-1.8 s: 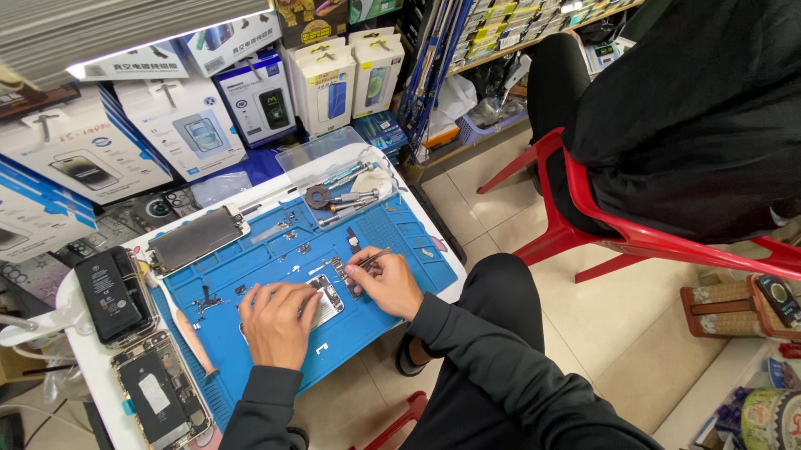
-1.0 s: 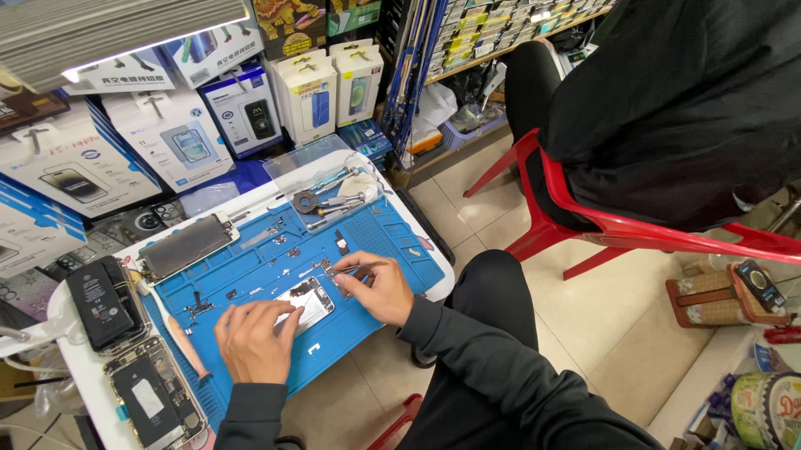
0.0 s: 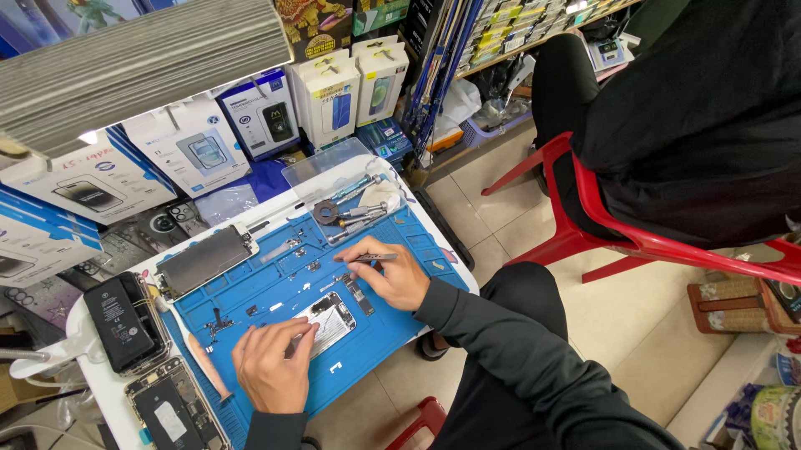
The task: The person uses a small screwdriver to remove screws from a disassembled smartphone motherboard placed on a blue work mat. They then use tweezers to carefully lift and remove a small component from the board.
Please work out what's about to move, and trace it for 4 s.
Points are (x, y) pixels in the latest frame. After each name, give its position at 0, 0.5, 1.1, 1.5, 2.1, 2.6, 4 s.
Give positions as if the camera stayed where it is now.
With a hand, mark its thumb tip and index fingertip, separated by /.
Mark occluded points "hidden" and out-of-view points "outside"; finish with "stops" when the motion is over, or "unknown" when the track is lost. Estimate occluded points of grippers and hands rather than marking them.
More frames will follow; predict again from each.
silver phone back housing: (322, 325) (320, 324) (304, 338) stops
curved metal tweezers: (370, 257) (374, 278) (361, 295) (357, 309) (355, 308) (351, 306) (372, 281)
right hand: (353, 265)/(342, 261) (358, 285)/(350, 280) (344, 304)/(341, 305) (331, 317)/(328, 322) (330, 316)/(326, 322) (329, 316)/(325, 319) (356, 291)/(351, 291)

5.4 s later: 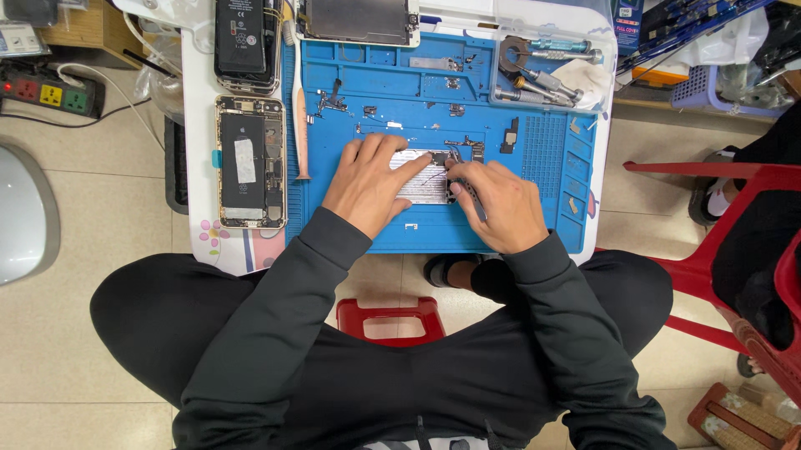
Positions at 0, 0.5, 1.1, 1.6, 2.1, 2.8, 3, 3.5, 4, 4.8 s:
silver phone back housing: (408, 177) (412, 177) (402, 175) (412, 178) (411, 182) (417, 169) (417, 165) (410, 173) (409, 169) (413, 148)
curved metal tweezers: (472, 195) (492, 173) (470, 172) (471, 179) (474, 176) (484, 174) (487, 176) (470, 183) (470, 182) (535, 168)
left hand: (402, 201)/(422, 162) (403, 201)/(423, 160) (408, 199)/(432, 186) (396, 200)/(404, 163) (394, 204)/(407, 151) (380, 168)/(394, 164) (378, 164)/(393, 161) (369, 173)/(381, 166) (394, 184)/(414, 159) (391, 154)/(412, 144)
right hand: (457, 181)/(447, 177) (478, 162)/(470, 156) (453, 172)/(453, 161) (457, 168)/(456, 174) (455, 166)/(460, 172) (464, 163)/(473, 172) (466, 163)/(472, 174) (451, 178)/(457, 186) (456, 174)/(454, 182) (516, 160)/(525, 160)

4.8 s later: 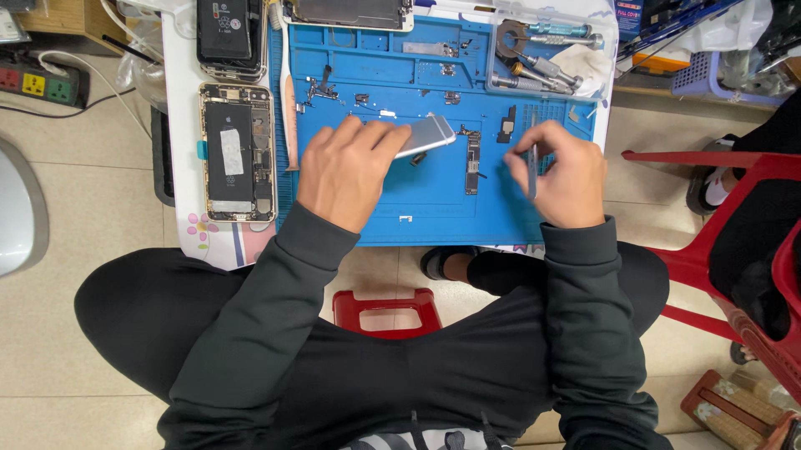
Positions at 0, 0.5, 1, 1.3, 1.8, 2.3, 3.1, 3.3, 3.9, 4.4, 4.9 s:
silver phone back housing: (407, 139) (395, 137) (348, 121) (365, 141) (419, 206) (424, 211) (433, 206) (431, 203) (437, 206) (431, 218) (427, 217)
curved metal tweezers: (532, 159) (500, 178) (500, 161) (466, 172) (469, 187) (491, 180) (483, 183) (499, 180) (512, 168) (502, 172) (504, 171)
left hand: (383, 145)/(406, 135) (383, 147)/(396, 136) (336, 86)/(331, 88) (352, 104)/(355, 110) (427, 164)/(431, 172) (430, 165)/(434, 166) (431, 177)/(446, 155) (429, 171)/(448, 145) (434, 169)/(456, 151) (432, 159)/(440, 182) (433, 157)/(442, 175)
right hand: (513, 151)/(522, 150) (490, 173)/(493, 172) (483, 164)/(488, 159) (454, 166)/(456, 174) (435, 175)/(449, 186) (455, 166)/(482, 181) (452, 165)/(468, 183) (474, 162)/(481, 181) (476, 158)/(502, 166) (473, 162)/(492, 166) (476, 167)/(494, 162)

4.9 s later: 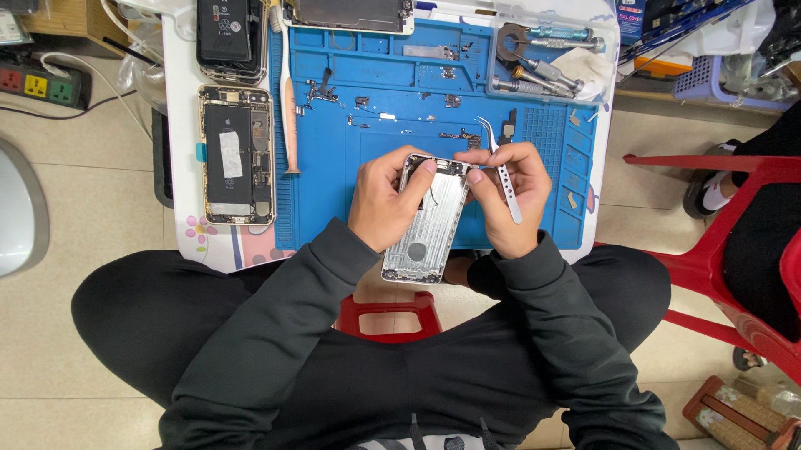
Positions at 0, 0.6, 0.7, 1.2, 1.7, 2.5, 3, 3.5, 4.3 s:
silver phone back housing: (425, 220) (426, 221) (425, 220) (372, 114) (392, 140) (392, 136) (380, 134) (408, 151) (417, 172)
curved metal tweezers: (503, 174) (501, 174) (501, 174) (524, 158) (518, 162) (514, 162) (512, 163) (508, 163) (480, 178)
left hand: (431, 160)/(440, 177) (427, 153)/(427, 183) (427, 155)/(434, 179) (351, 109)/(353, 74) (386, 143)/(407, 123) (390, 137)/(402, 121) (374, 130)/(391, 108) (393, 152)/(418, 134) (391, 129)/(398, 113)
right hand: (474, 169)/(493, 164) (470, 174)/(488, 165) (470, 174)/(490, 165) (503, 154)/(512, 145) (497, 155)/(508, 149) (493, 155)/(503, 149) (494, 154)/(499, 149) (488, 156)/(494, 151) (440, 169)/(456, 165)

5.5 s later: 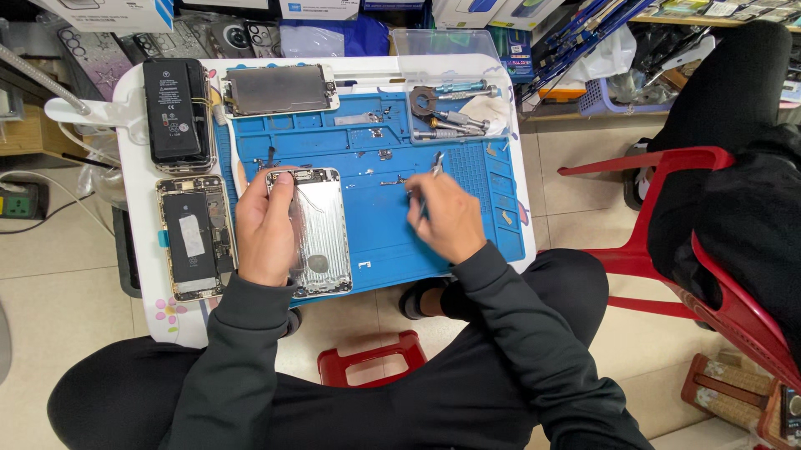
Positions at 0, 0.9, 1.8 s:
silver phone back housing: (312, 231) (347, 254) (371, 270)
curved metal tweezers: (432, 179) (437, 204) (418, 230)
left hand: (279, 176)/(298, 172) (345, 200)/(352, 198) (377, 222)/(381, 229)
right hand: (418, 198)/(410, 190) (407, 196)/(404, 187) (384, 225)/(384, 214)

